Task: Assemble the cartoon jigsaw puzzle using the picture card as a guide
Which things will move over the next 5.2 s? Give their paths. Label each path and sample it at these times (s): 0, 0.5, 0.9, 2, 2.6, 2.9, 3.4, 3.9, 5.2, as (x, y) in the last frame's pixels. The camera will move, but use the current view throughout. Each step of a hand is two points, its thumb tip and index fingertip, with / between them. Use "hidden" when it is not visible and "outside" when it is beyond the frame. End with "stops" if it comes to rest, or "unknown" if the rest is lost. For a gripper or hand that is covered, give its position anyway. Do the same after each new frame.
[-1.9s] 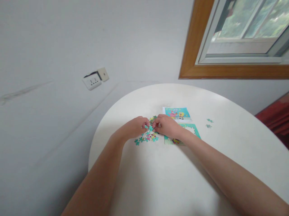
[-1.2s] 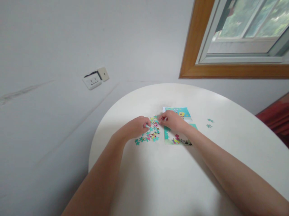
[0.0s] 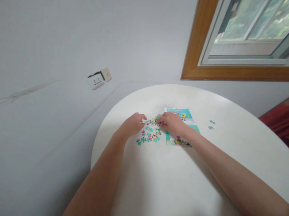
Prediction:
right hand: (162, 124)/(157, 123) (162, 124)/(159, 125) (157, 121)/(154, 119) (153, 125)/(149, 124) (151, 125)/(148, 122) (155, 120)/(150, 119) (156, 121)/(152, 121) (159, 114)/(156, 115) (166, 117)/(163, 116)

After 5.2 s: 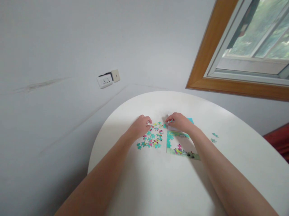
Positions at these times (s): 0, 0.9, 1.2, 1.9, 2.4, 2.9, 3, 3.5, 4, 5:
teal jigsaw piece: (144, 144) (144, 144) (144, 144) (144, 144) (144, 144) (144, 144) (144, 144) (144, 144) (155, 136) hidden
left hand: (149, 126)/(151, 124) (153, 124)/(156, 123) (156, 125)/(158, 126) (147, 129)/(145, 129) (146, 125)/(145, 127) (151, 129)/(151, 130) (150, 127)/(150, 128) (146, 121)/(147, 122) stops
right hand: (169, 124)/(166, 122) (166, 126)/(164, 125) (164, 125)/(161, 125) (163, 141)/(160, 140) (163, 135)/(161, 134) (161, 134)/(158, 135) (161, 133)/(157, 134) (147, 145)/(143, 143) (158, 138)/(154, 137) (160, 145)/(157, 145)

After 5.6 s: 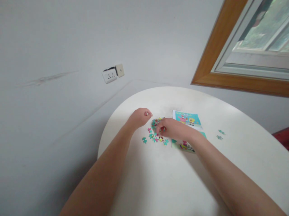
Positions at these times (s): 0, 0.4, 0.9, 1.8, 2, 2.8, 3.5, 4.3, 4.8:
teal and pink jigsaw piece: (157, 137) (157, 137) (157, 137) (157, 137) (156, 138) (177, 125) (176, 133) stops
left hand: (151, 114)/(151, 116) (151, 115)/(151, 116) (151, 114)/(151, 116) (151, 115)/(151, 116) (151, 115)/(151, 117) (163, 122)/(164, 123) (172, 132)/(173, 132) stops
right hand: (162, 135)/(158, 137) (158, 142)/(156, 141) (167, 127)/(161, 129) (171, 126)/(166, 128) (160, 138)/(155, 138) (179, 127)/(177, 126) (180, 133)/(178, 134) (182, 131)/(180, 132) (181, 134)/(180, 136)

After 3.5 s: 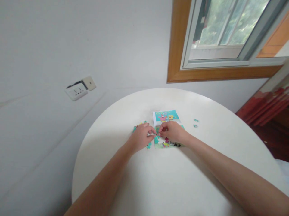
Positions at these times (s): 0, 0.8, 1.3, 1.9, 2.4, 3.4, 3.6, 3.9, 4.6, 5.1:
left hand: (154, 135)/(156, 134) (154, 135)/(155, 135) (155, 136)/(155, 135) (152, 133)/(155, 128) (152, 133)/(156, 128) (128, 118)/(132, 116) (129, 118)/(133, 116) (129, 119)/(134, 117) stops
right hand: (162, 134)/(160, 135) (163, 131)/(162, 133) (163, 135)/(163, 136) (163, 130)/(161, 132) (166, 124)/(161, 124) (171, 127)/(166, 130) (165, 132)/(160, 135) (163, 134)/(158, 137) (142, 142)/(138, 143) (142, 142)/(139, 144)

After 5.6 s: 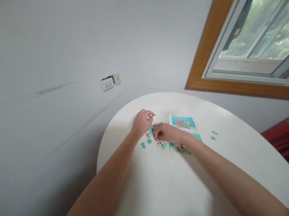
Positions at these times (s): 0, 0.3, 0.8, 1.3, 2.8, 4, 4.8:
pink jigsaw piece: hidden hidden (160, 138) (160, 139) (177, 138) (178, 138) (180, 131)
left hand: (150, 117)/(155, 116) (151, 117)/(154, 116) (150, 117)/(155, 116) (150, 117)/(155, 116) (171, 140)/(173, 139) (175, 141)/(175, 141) (175, 135)/(174, 137)
right hand: (158, 139)/(155, 140) (158, 138)/(155, 141) (163, 138)/(161, 139) (161, 141)/(160, 140) (180, 138)/(180, 139) (179, 136)/(176, 138) (181, 129)/(180, 135)

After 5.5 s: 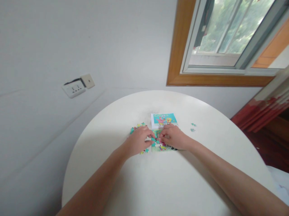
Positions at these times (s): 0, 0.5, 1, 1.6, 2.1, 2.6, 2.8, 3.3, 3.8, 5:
pink jigsaw piece: (158, 139) (158, 140) (159, 142) (159, 142) (158, 141) (157, 140) (158, 140) (178, 131) (164, 134) (165, 143)
left hand: (152, 142)/(154, 139) (152, 141)/(154, 139) (152, 142)/(154, 139) (152, 142)/(154, 139) (152, 141)/(154, 139) (152, 142)/(154, 139) (152, 142)/(154, 139) (154, 138)/(155, 138) (162, 137)/(162, 138) (158, 142)/(156, 143)
right hand: (161, 138)/(161, 141) (159, 140)/(160, 141) (162, 143)/(161, 142) (161, 144)/(161, 142) (161, 143)/(160, 142) (160, 143)/(160, 144) (160, 142)/(160, 144) (176, 131)/(178, 135) (165, 133)/(166, 139) (170, 147)/(167, 149)

